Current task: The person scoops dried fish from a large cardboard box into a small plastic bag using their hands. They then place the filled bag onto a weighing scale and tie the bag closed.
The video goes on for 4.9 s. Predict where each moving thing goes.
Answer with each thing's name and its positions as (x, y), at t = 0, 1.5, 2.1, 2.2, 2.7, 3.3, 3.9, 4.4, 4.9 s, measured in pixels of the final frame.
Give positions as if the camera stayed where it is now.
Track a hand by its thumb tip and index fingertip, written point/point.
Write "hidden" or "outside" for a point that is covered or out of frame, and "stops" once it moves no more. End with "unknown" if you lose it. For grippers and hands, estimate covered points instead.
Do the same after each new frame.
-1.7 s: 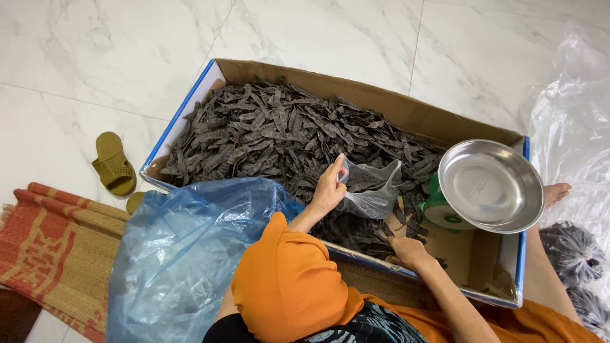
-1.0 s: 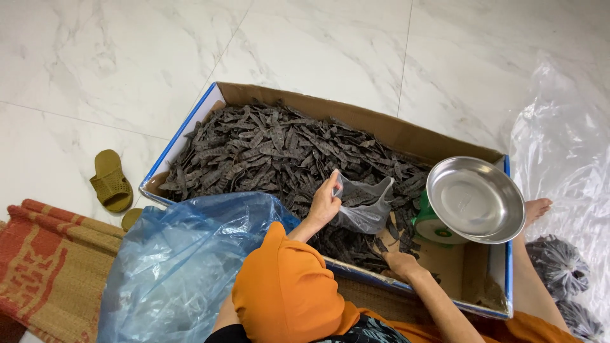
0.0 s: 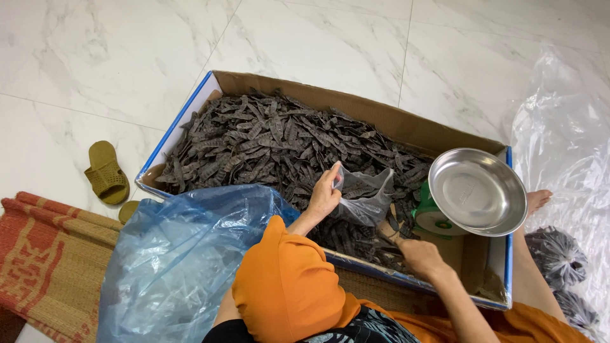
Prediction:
handful of dark dried fish: (400, 236) (359, 196) hidden hidden hidden hidden hidden hidden hidden
left hand: (335, 191)/(339, 161) (335, 195)/(336, 166) (334, 194)/(337, 163) (334, 194)/(337, 163) (334, 195)/(337, 163) (334, 196)/(336, 163) (332, 193)/(336, 162) (330, 187)/(335, 164) (336, 171)/(345, 160)
right hand: (403, 254)/(400, 251) (352, 208)/(356, 196) (361, 215)/(370, 192) (361, 216)/(369, 196) (360, 220)/(367, 203) (362, 216)/(366, 205) (365, 215)/(357, 207) (384, 227)/(386, 219) (395, 202)/(393, 198)

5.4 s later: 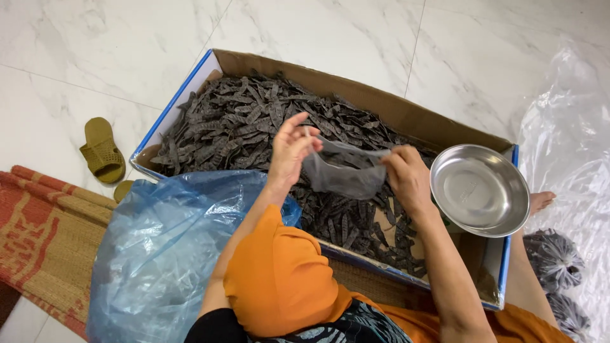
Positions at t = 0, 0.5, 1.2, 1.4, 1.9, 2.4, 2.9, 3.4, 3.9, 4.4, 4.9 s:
small clear plastic bag: (345, 171) (299, 151) (302, 149) (302, 149) (300, 150) (299, 151) (300, 159) (298, 163) (339, 204) (358, 222) (371, 217)
handful of dark dried fish: hidden hidden hidden hidden (350, 205) (350, 202) (299, 140) hidden hidden hidden hidden
left hand: (311, 137)/(307, 113) (270, 141)/(262, 121) (282, 150)/(273, 126) (282, 149)/(271, 126) (278, 150)/(267, 127) (280, 154)/(264, 128) (287, 157)/(267, 130) (276, 154)/(247, 132) (327, 164)/(317, 129) (341, 213)/(347, 213) (333, 232)/(342, 232)
right hand: (387, 162)/(384, 159) (331, 218)/(343, 184) (333, 204)/(329, 188) (336, 200)/(333, 197) (356, 211)/(353, 204) (359, 205)/(356, 207) (289, 145)/(288, 141) (308, 168)/(314, 146) (378, 220)/(387, 215) (356, 196)/(357, 188) (301, 200)/(288, 183)

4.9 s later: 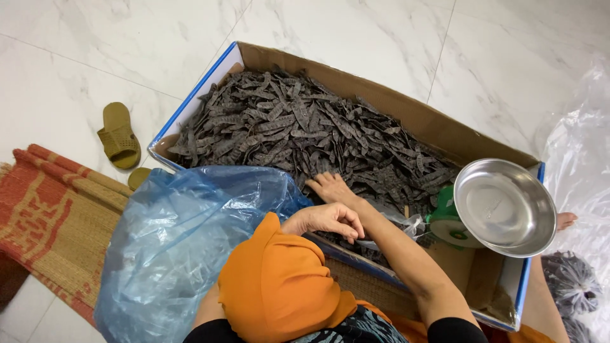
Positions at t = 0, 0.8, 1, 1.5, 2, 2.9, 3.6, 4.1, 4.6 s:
small clear plastic bag: (393, 224) (396, 222) (388, 223) (377, 216) (374, 213) (385, 214) (381, 215) (429, 186) (536, 211)
handful of dark dried fish: hidden (316, 185) (343, 179) (384, 187) hidden hidden hidden hidden hidden
left hand: (353, 235)/(361, 236) (354, 230)/(365, 227) (355, 226)/(368, 221) (352, 202)/(358, 178) (349, 196)/(354, 176) (346, 195)/(353, 175) (348, 198)/(357, 178) (385, 163)/(400, 134) (552, 157)/(548, 162)
right hand: (319, 197)/(307, 179) (323, 183)/(313, 176) (348, 178)/(344, 171) (391, 199)/(389, 193) (378, 220)/(377, 204) (429, 237)/(432, 236) (400, 210)/(419, 201) (489, 225)/(505, 201) outside

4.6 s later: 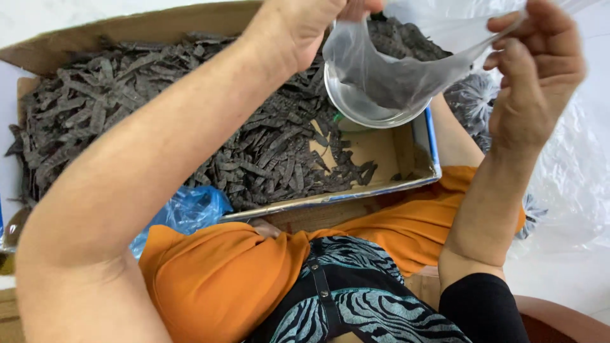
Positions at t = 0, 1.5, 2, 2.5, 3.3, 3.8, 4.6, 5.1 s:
small clear plastic bag: (391, 65) (385, 61) (381, 59) (377, 57) (366, 64) (362, 63) (367, 60) (372, 58)
handful of dark dried fish: hidden hidden hidden (297, 156) (452, 33) (392, 28) (395, 53) hidden
left hand: outside (364, 33)/(364, 23) (361, 30)/(353, 29) (350, 26)/(349, 22) (351, 12)/(357, 6) (343, 14)/(335, 12) (350, 23)/(348, 15) (351, 22)/(350, 17)
right hand: (506, 51)/(523, 20) (372, 123)/(377, 106) (293, 192)/(279, 145) (307, 161)/(301, 158) (445, 15)/(440, 14) (393, 35)/(393, 29) (395, 98)/(411, 63) (415, 30)/(415, 20)

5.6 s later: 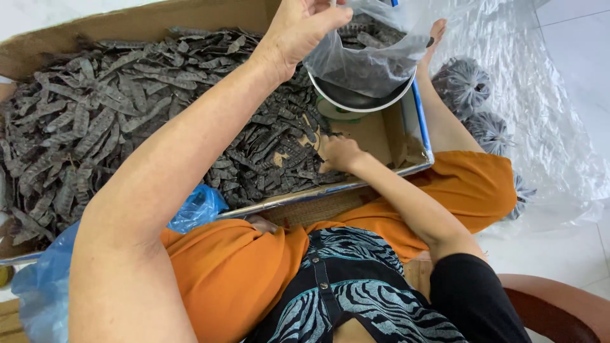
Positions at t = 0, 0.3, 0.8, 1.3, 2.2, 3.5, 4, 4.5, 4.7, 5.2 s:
small clear plastic bag: (365, 52) (367, 48) (370, 48) (341, 55) (277, 172) (272, 155) (273, 147) (276, 152) (274, 152) (272, 157)
left hand: (347, 17)/(343, 11) (343, 15)/(341, 6) (354, 11)/outside (281, 35)/outside (260, 152)/(266, 139) (274, 148)/(266, 145) (260, 149)/(256, 155) (276, 135)/(276, 146) (282, 146)/(280, 141) (274, 144)/(276, 138)
right hand: (319, 173)/(325, 138) (302, 163)/(294, 140) (428, 22)/outside (422, 11)/outside (294, 163)/(292, 154) (277, 133)/(277, 141) (289, 143)/(291, 140) (286, 147)/(286, 141) (285, 149)/(291, 144) (271, 149)/(268, 139)

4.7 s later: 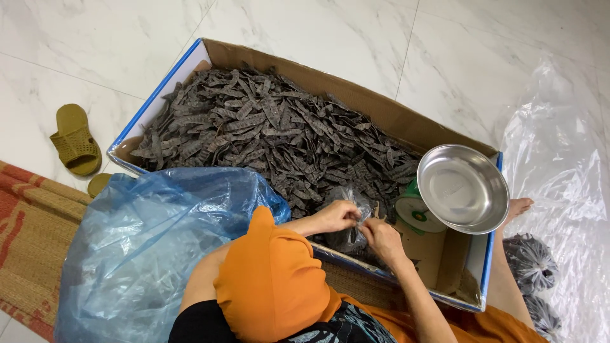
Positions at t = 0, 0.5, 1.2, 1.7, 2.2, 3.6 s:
left hand: (357, 225)/(357, 221) (352, 220)/(356, 217) (351, 216)/(353, 208) (349, 217)/(349, 215) (352, 216)/(352, 213) (348, 224)/(350, 225)
right hand: (359, 228)/(365, 228) (352, 221)/(356, 212) (357, 216)/(360, 218) (356, 218)/(354, 214) (353, 221)/(354, 222) (363, 224)/(364, 231)

